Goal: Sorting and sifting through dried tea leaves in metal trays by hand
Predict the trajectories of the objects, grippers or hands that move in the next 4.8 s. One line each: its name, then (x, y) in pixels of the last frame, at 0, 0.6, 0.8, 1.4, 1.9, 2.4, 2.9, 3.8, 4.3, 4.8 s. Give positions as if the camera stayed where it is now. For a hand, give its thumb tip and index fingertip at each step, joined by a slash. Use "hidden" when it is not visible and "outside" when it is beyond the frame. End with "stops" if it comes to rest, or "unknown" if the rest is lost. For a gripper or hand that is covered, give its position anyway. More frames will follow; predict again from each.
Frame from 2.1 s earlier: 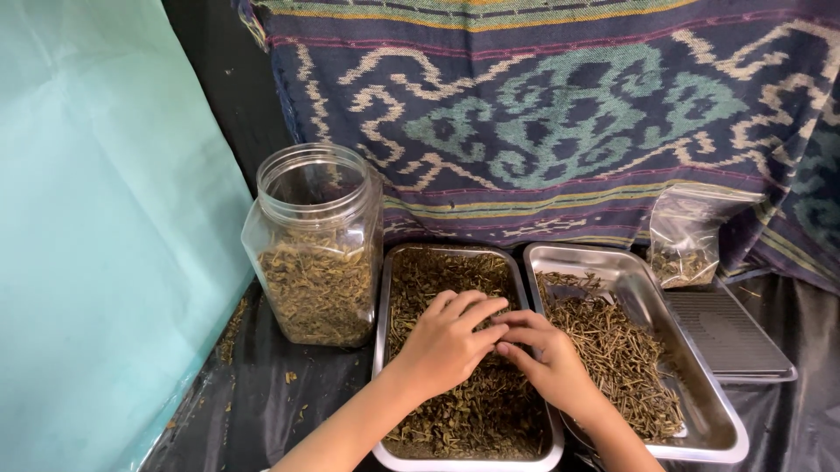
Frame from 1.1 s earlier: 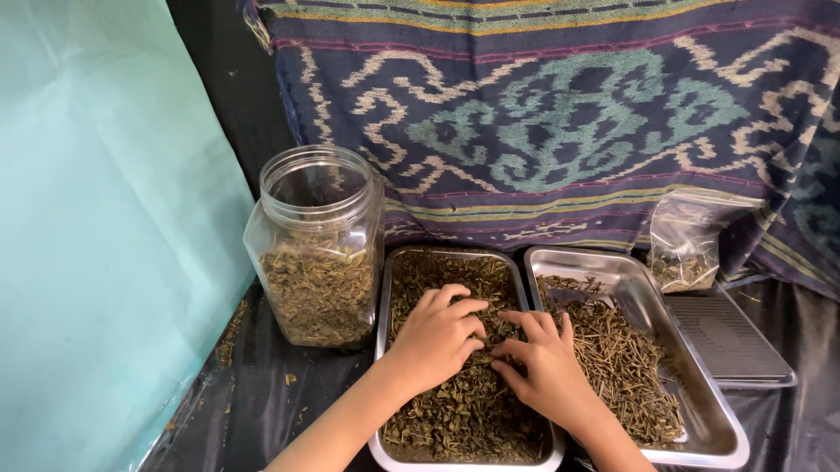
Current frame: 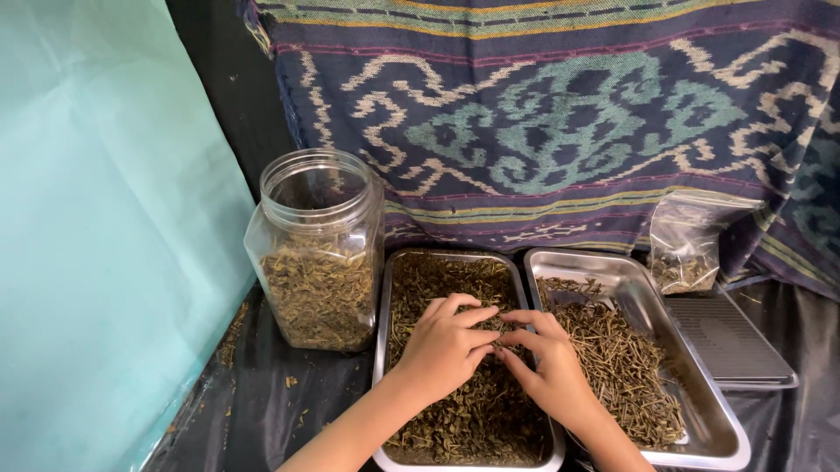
dried tea leaf piece: (496, 344) (489, 323) (457, 277) (303, 185) hidden hidden hidden hidden hidden hidden
left hand: (489, 349)/(501, 333) (484, 323)/(486, 321) (449, 273)/(451, 265) (288, 194)/(299, 188) (334, 208)/(338, 207) (449, 309)/(437, 299) (439, 335)/(434, 331) (459, 337)/(457, 332) (455, 337)/(447, 318) (452, 338)/(441, 324)
right hand: (501, 352)/(495, 340) (503, 347)/(498, 343) (499, 354)/(497, 347) (491, 362)/(487, 349) (489, 368)/(491, 359) (495, 359)/(489, 346) (489, 365)/(487, 350) (492, 340)/(490, 331) (568, 315)/(569, 325) (590, 331)/(602, 308)

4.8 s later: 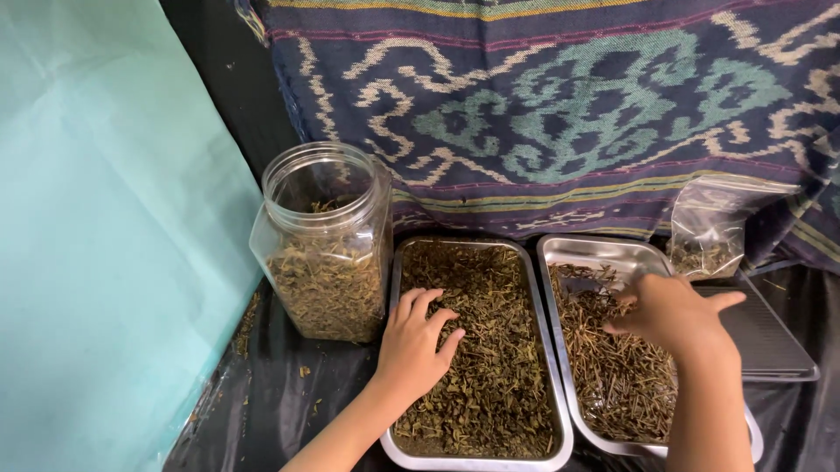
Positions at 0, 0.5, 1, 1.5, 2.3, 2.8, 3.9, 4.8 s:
left hand: (462, 333)/(451, 317) (467, 322)/(448, 285) (471, 326)/(473, 307) (477, 322)/(476, 315) (479, 326)/(482, 312) (481, 323)/(481, 316) (482, 326)/(479, 300) (478, 332)/(475, 326)
right hand: (604, 327)/(617, 302) (475, 340)/(486, 285) (484, 344)/(480, 314) (491, 328)/(489, 313) (486, 333)/(482, 316) (484, 338)/(481, 318) (507, 319)/(510, 323) (510, 325)/(517, 309)

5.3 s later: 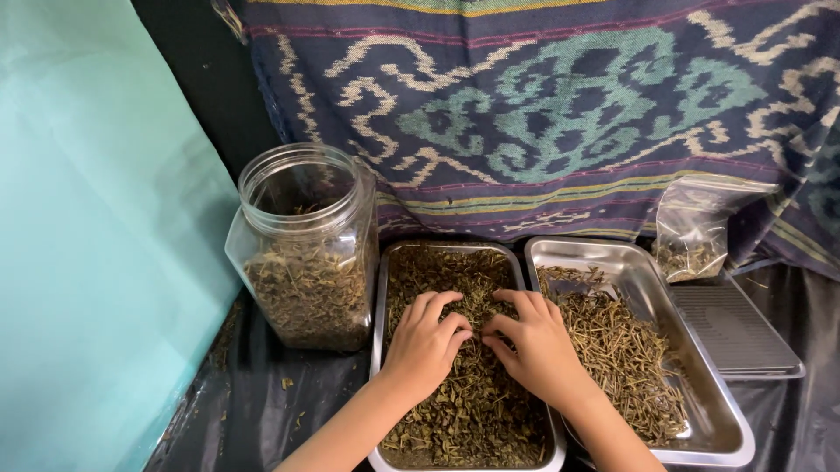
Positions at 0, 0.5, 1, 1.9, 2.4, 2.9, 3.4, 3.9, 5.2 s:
right hand: (487, 341)/(490, 333) (483, 337)/(485, 330) (555, 329)/(566, 325) (490, 344)/(493, 337) (491, 332)/(492, 324) (490, 335)/(485, 325) (486, 339)/(486, 329) (529, 326)/(532, 323) (494, 344)/(504, 325)

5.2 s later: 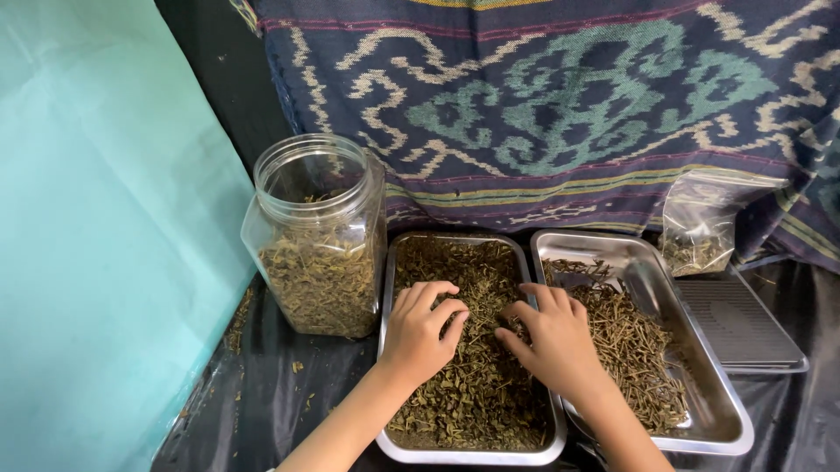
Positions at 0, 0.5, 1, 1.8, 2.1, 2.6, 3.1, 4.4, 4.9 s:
left hand: (465, 311)/(463, 308) (466, 316)/(463, 310) (464, 320)/(464, 317) (475, 350)/(464, 332) (466, 346)/(463, 340) (474, 330)/(467, 326) (474, 328)/(468, 325) (464, 325)/(458, 312) (465, 320)/(456, 306)
right hand: (498, 332)/(509, 315) (495, 332)/(499, 324) (501, 315)/(502, 311) (494, 345)/(484, 334) (496, 336)/(491, 330) (492, 322)/(498, 318) (488, 329)/(494, 324) (588, 318)/(592, 315) (490, 296)/(489, 283)

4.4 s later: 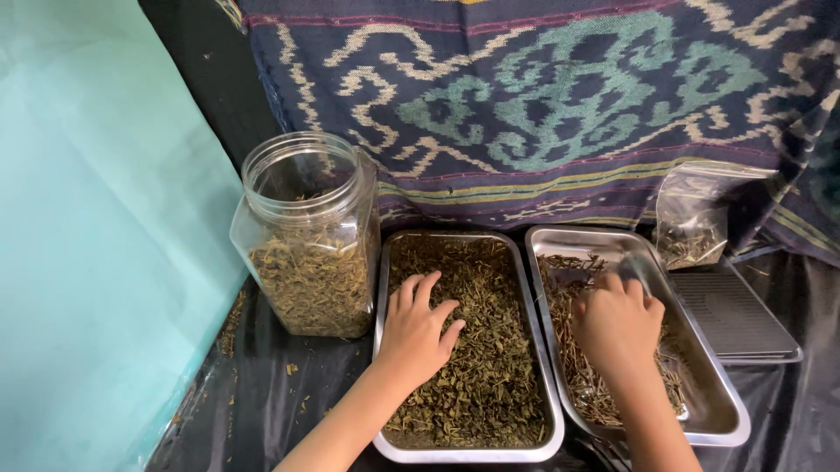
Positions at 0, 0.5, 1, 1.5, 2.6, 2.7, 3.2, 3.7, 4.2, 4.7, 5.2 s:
left hand: (459, 322)/(453, 310) (460, 318)/(451, 304) (460, 320)/(451, 306) (459, 313)/(454, 281) (482, 349)/(474, 335) (480, 347)/(472, 334) (471, 332)/(467, 328) (470, 319)/(467, 311) (468, 318)/(465, 309) (471, 321)/(464, 313) (461, 324)/(459, 306)
right hand: (583, 313)/(587, 310) (485, 293)/(483, 280) (480, 290)/(479, 287) (486, 288)/(484, 288) (542, 313)/(525, 284) (508, 315)/(500, 292) (502, 303)/(504, 298) (478, 320)/(479, 317) (559, 304)/(572, 297) (477, 320)/(476, 316) (518, 326)/(511, 314)

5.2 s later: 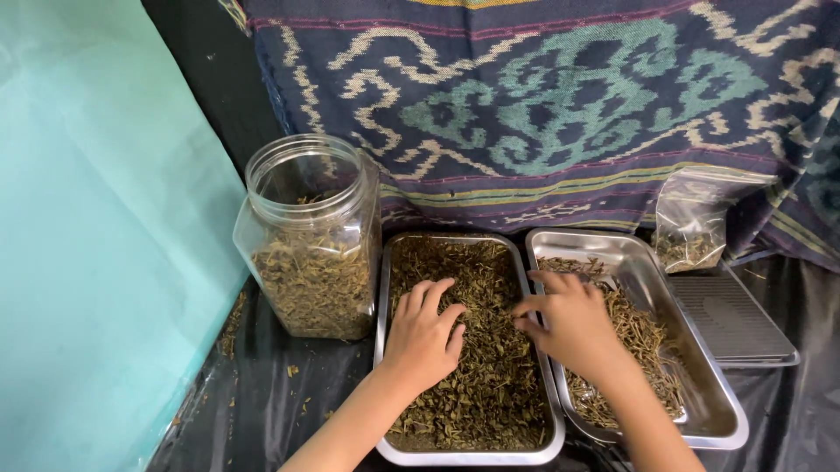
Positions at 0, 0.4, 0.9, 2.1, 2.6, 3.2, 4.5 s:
left hand: (462, 327)/(460, 308) (464, 328)/(460, 313) (463, 319)/(460, 312) (461, 317)/(456, 310) (451, 322)/(457, 314) (467, 352)/(461, 338) (445, 307)/(445, 304)
right hand: (519, 329)/(512, 316) (492, 323)/(493, 319) (514, 308)/(511, 308) (481, 327)/(476, 303) (567, 305)/(566, 300) (486, 341)/(481, 336) (526, 337)/(508, 318)

